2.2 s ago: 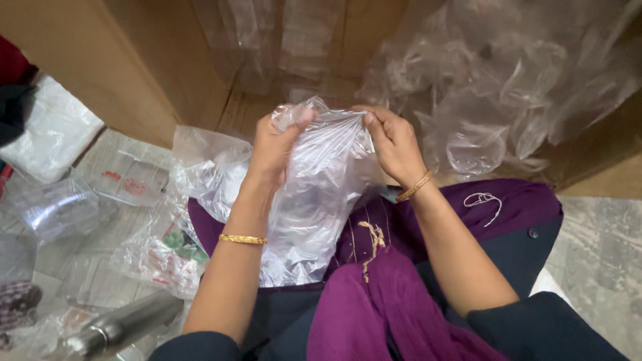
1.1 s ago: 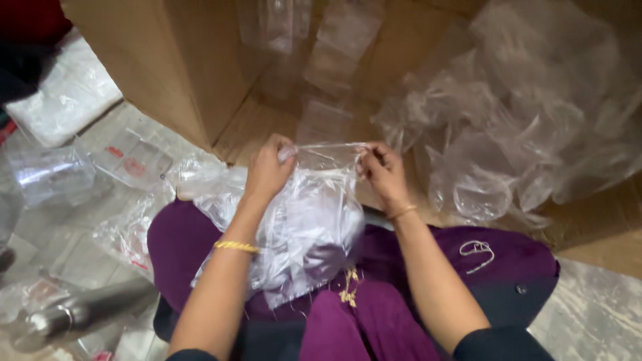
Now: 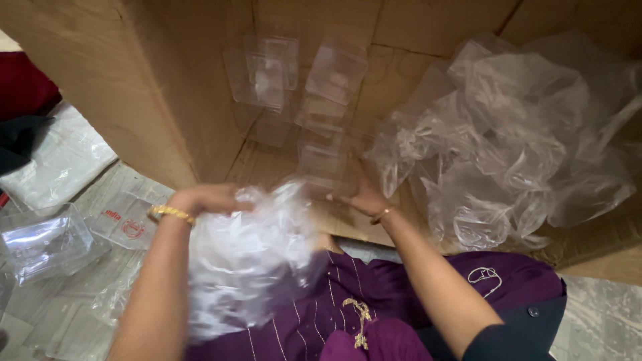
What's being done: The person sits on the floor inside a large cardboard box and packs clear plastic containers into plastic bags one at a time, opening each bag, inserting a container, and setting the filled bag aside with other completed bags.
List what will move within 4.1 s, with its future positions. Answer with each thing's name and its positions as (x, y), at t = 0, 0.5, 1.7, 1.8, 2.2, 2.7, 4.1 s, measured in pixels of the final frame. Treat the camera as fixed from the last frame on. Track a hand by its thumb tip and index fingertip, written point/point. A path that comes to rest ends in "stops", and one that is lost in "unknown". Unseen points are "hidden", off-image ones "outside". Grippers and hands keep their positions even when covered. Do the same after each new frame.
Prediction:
bundle of clear plastic bags: (246, 259) (274, 272) (280, 272) (281, 272) (278, 275) (275, 280) (311, 273)
clear plastic container: (329, 172) (338, 202) (334, 216) (335, 218) (335, 224) (337, 226) hidden
left hand: (250, 211)/(249, 206) (310, 191)/(321, 199) (298, 195)/(324, 210) (300, 197)/(326, 210) (310, 201)/(329, 212) (319, 202)/(330, 204) (383, 218)/(383, 225)
right hand: (333, 194)/(350, 151) (341, 211)/(359, 183) (348, 259)/(353, 174) (344, 262)/(346, 177) (344, 268)/(341, 186) (344, 272)/(347, 189) (416, 216)/(410, 211)

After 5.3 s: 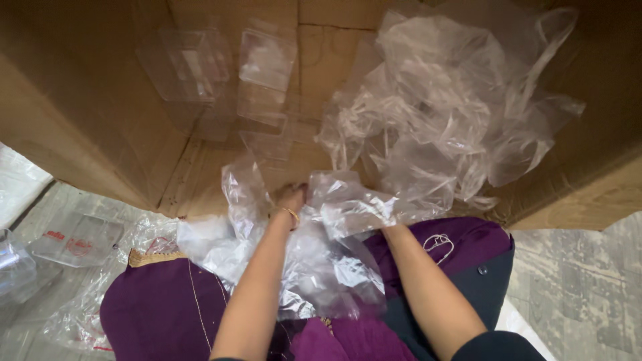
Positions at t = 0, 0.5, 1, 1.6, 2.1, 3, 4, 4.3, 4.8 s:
bundle of clear plastic bags: (271, 261) (280, 241) (289, 224) (285, 224) (271, 233) (272, 234) (261, 246) (261, 231) (272, 207)
clear plastic bag: (346, 206) (360, 225) (365, 182) hidden hidden hidden hidden hidden hidden
clear plastic bag: hidden hidden hidden (301, 205) (293, 222) (293, 197) (278, 204) (294, 217) (377, 169)
clear plastic container: hidden (360, 205) (365, 185) hidden hidden hidden hidden hidden hidden
clear plastic container: (267, 142) (267, 142) (267, 142) (267, 142) (267, 142) (267, 142) (273, 168) (292, 195) (375, 169)
left hand: (310, 181)/(311, 188) (336, 158)/(334, 156) (279, 135)/(296, 137) (269, 146)/(274, 134) (268, 159)/(266, 154) (246, 157)/(244, 162) (243, 182)/(245, 191) (272, 145)/(268, 155) (262, 132)/(280, 130)
right hand: (344, 192)/(332, 195) (371, 175)/(341, 176) (379, 156)/(387, 141) (327, 140)/(321, 134) (292, 163)/(296, 168) (317, 144)/(314, 140) (287, 174)/(278, 188) (312, 150)/(276, 176) (420, 138)/(417, 137)

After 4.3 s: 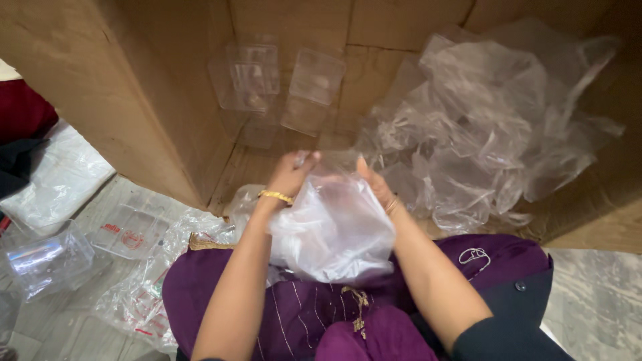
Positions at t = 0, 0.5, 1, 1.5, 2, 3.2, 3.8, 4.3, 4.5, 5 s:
bundle of clear plastic bags: (296, 236) (310, 212) (314, 218) (304, 225) stops
clear plastic bag: (339, 221) (412, 182) (407, 176) hidden hidden hidden hidden hidden hidden hidden
clear plastic bag: hidden hidden (335, 197) (339, 187) (332, 115) (404, 179) (439, 168) hidden hidden hidden
clear plastic bag: hidden hidden hidden hidden hidden (340, 210) (354, 205) (350, 177) (355, 195) (349, 200)
clear plastic container: (336, 201) (409, 182) hidden hidden hidden hidden hidden hidden hidden hidden
clear plastic container: (316, 76) (316, 76) (316, 76) (316, 76) (326, 80) (401, 179) hidden hidden hidden hidden
left hand: (320, 153)/(312, 163) (317, 140)/(330, 140) (334, 158)/(340, 150) (301, 132)/(305, 132) (296, 61)/(292, 53) (344, 142)/(351, 138) (344, 135)/(358, 143) (353, 150)/(355, 157) (352, 157)/(355, 149) (349, 158)/(351, 150)
right hand: (360, 159)/(324, 182) (456, 153)/(452, 153) (360, 167)/(356, 162) (390, 139)/(383, 145) (356, 64)/(349, 47) (463, 159)/(448, 154) (376, 179)/(378, 172) (352, 216)/(353, 201) (375, 181)/(390, 153) (381, 163)/(370, 154)

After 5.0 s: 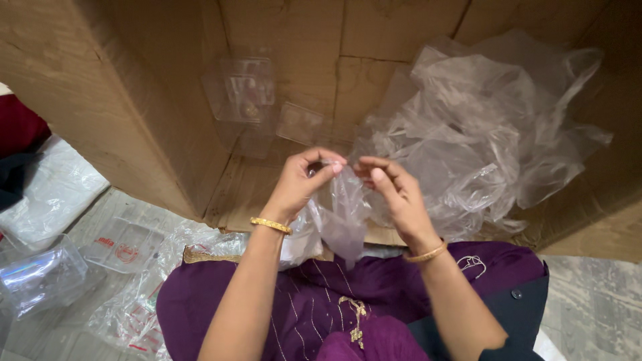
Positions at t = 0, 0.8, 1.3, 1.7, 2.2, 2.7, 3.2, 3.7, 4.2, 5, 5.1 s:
clear plastic bag: (343, 211) (340, 226) (319, 146) (318, 151) (341, 167) (356, 189) (351, 233) (361, 200) stops
clear plastic bag: hidden hidden hidden hidden hidden hidden hidden (336, 174) (339, 182) (314, 201) (301, 202)
clear plastic container: (300, 123) (300, 123) (306, 122) (306, 127) (338, 153) (351, 183) (355, 225) (370, 206) hidden hidden hidden
left hand: (343, 169)/(345, 161) (301, 188)/(289, 193) (286, 109)/(280, 110) (286, 113)/(281, 109) (313, 133)/(326, 142) (307, 119)/(304, 138) (333, 173)/(325, 150) (331, 126)/(344, 119) (310, 164)/(309, 136) (275, 181)/(282, 189) (237, 175)/(243, 177)
right hand: (375, 174)/(363, 164) (422, 189)/(405, 181) (328, 111)/(327, 106) (330, 115)/(326, 107) (367, 136)/(351, 126) (363, 165)/(347, 164) (370, 192)/(360, 188) (340, 178)/(348, 147) (342, 153)/(342, 149) (319, 165)/(313, 171) (324, 166)/(320, 181)

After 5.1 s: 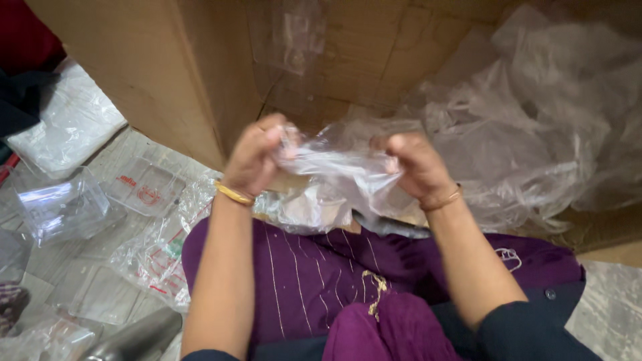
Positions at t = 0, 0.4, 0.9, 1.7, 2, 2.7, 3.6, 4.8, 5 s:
bundle of clear plastic bags: (316, 206) (316, 206) (316, 206) hidden hidden (327, 204) (326, 205) (258, 209) (270, 219)
clear plastic bag: (346, 170) (325, 87) (316, 56) (334, 155) (390, 195) (478, 169) stops
clear plastic container: (284, 40) (284, 40) (303, 35) (354, 130) (402, 199) (473, 169) (477, 174) hidden hidden
clear plastic container: hidden hidden hidden hidden hidden hidden hidden (346, 141) (329, 183)
left hand: (287, 132)/(292, 134) (260, 42)/(248, 35) (260, 13)/(256, 15) (328, 70)/(325, 59) (370, 128)/(377, 118) (314, 187)/(303, 169) (317, 187)/(300, 151) (289, 166)/(289, 167) (289, 179)/(303, 162)
right hand: (387, 135)/(378, 151) (355, 42)/(354, 34) (344, 30)/(330, 4) (376, 65)/(320, 86) (408, 108)/(371, 138) (530, 190)/(524, 181) (345, 195)/(336, 196) (366, 141)/(360, 111) (344, 175)/(329, 159)

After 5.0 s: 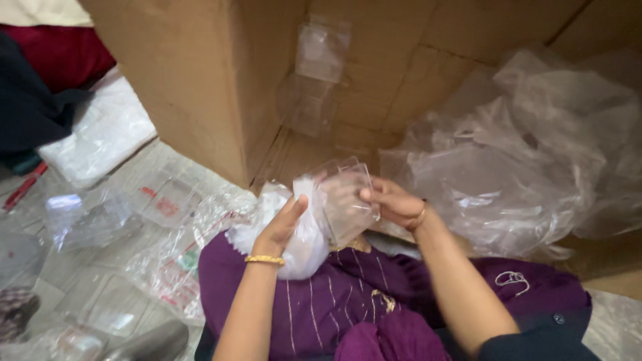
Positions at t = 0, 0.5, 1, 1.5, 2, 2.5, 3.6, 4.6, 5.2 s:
bundle of clear plastic bags: (286, 233) (285, 233) (284, 232) (286, 234) (285, 236) (282, 230) (253, 219) (254, 210) (260, 210)
clear plastic container: (343, 201) (326, 199) (334, 205) (334, 209) (335, 212) (334, 207) (287, 160) (287, 145) (297, 158)
clear plastic container: (306, 105) (306, 105) (306, 105) (306, 105) (306, 105) (306, 105) (306, 110) (312, 127) (358, 180)
left hand: (306, 196)/(318, 181) (322, 195)/(311, 171) (305, 181)/(329, 186) (309, 186)/(329, 192) (309, 186)/(330, 193) (312, 185)/(312, 187) (285, 170)/(255, 164) (284, 164)/(252, 149) (291, 168)/(277, 166)
right hand: (359, 193)/(344, 179) (342, 201)/(349, 176) (346, 243)/(355, 165) (344, 247)/(347, 175) (340, 253)/(344, 177) (336, 242)/(341, 175) (318, 140)/(332, 111) (330, 150)/(333, 146) (362, 216)/(364, 187)

